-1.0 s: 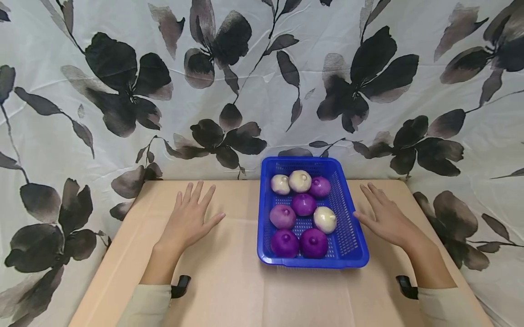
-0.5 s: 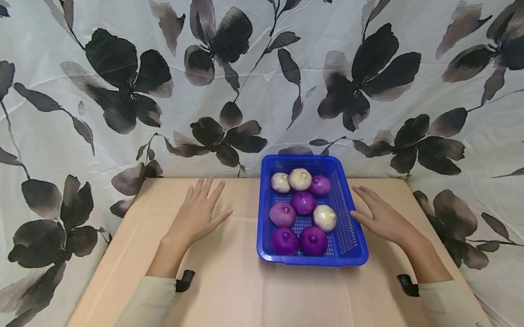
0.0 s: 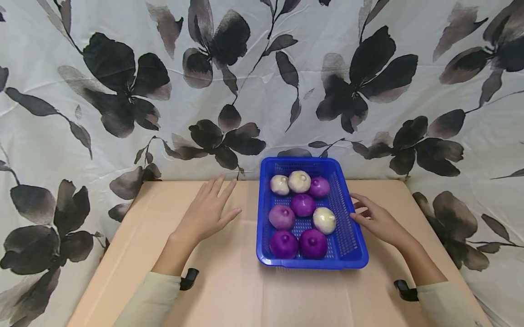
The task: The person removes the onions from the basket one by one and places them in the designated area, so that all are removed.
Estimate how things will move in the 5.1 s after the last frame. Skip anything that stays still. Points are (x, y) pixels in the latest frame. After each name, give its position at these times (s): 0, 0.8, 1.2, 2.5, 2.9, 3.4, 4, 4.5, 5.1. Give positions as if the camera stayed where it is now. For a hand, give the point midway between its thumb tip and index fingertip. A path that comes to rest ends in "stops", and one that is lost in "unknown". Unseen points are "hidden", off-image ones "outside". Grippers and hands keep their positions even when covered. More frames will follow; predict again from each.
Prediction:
white onion with purple base: (300, 182) (300, 182) (300, 182) (300, 182) (298, 178) (298, 179) (299, 177) (299, 168) (285, 157)
left hand: (235, 195) (258, 179) (274, 173) (298, 167) (296, 173) (299, 176) (298, 173) (298, 165) (283, 154)

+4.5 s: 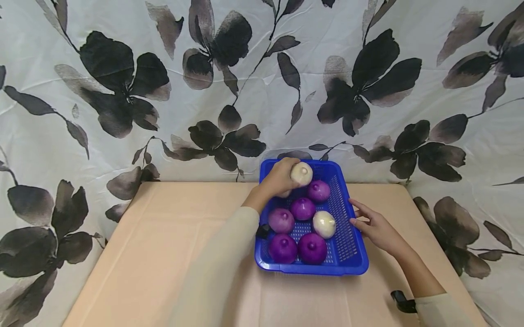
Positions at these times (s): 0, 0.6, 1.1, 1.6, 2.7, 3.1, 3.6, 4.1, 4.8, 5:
white onion with purple base: (301, 174) (287, 164) (265, 164) (242, 175) (235, 190) stops
left hand: (300, 173) (286, 162) (263, 163) (240, 174) (234, 190) stops

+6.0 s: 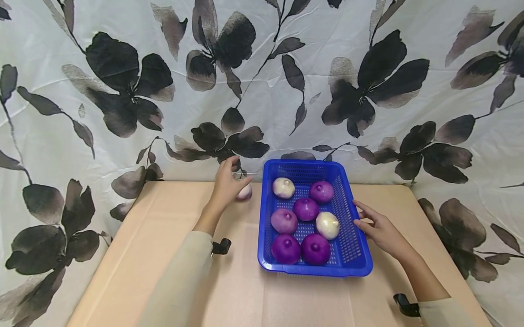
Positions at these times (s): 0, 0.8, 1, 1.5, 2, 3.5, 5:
purple onion: (321, 192) (321, 192) (321, 192) (321, 192) (321, 192) (324, 189) (301, 168)
left hand: (243, 167) (288, 151) (298, 155) (313, 170) (320, 184) (325, 187) (304, 167)

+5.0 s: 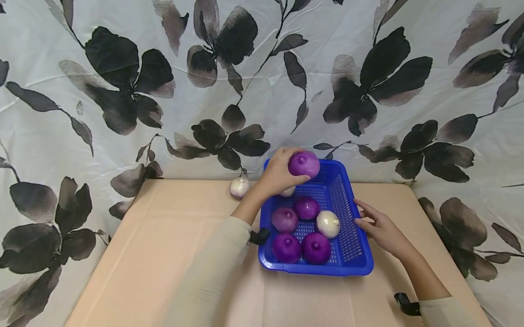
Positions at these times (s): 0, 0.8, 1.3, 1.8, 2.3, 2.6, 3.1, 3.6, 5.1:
purple onion: (304, 165) (250, 169) (218, 174) (208, 184) (205, 187) stops
left hand: (306, 164) (250, 168) (217, 173) (205, 183) (202, 186) (203, 186) (202, 187) (203, 186) (207, 169)

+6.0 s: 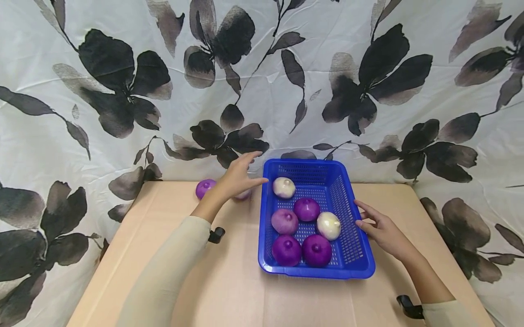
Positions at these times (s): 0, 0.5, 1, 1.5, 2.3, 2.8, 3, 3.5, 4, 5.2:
small white onion: (284, 187) (284, 187) (284, 187) (284, 187) (289, 188) (291, 188) (291, 187) (294, 177) (290, 165) (209, 173)
left hand: (263, 166) (285, 169) (293, 168) (293, 168) (292, 182) (291, 185) (292, 186) (293, 173) (290, 159) (207, 169)

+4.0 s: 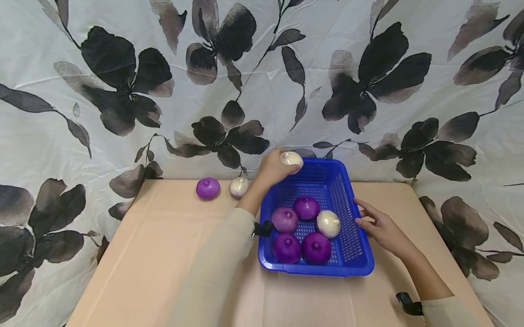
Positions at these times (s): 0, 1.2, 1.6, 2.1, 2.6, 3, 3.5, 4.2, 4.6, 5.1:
small white onion: (291, 163) (210, 170) (185, 178) (174, 185) stops
left hand: (291, 157) (208, 167) (181, 173) (170, 180) (170, 184) (171, 185) (171, 186) (171, 187) (171, 187) (171, 183)

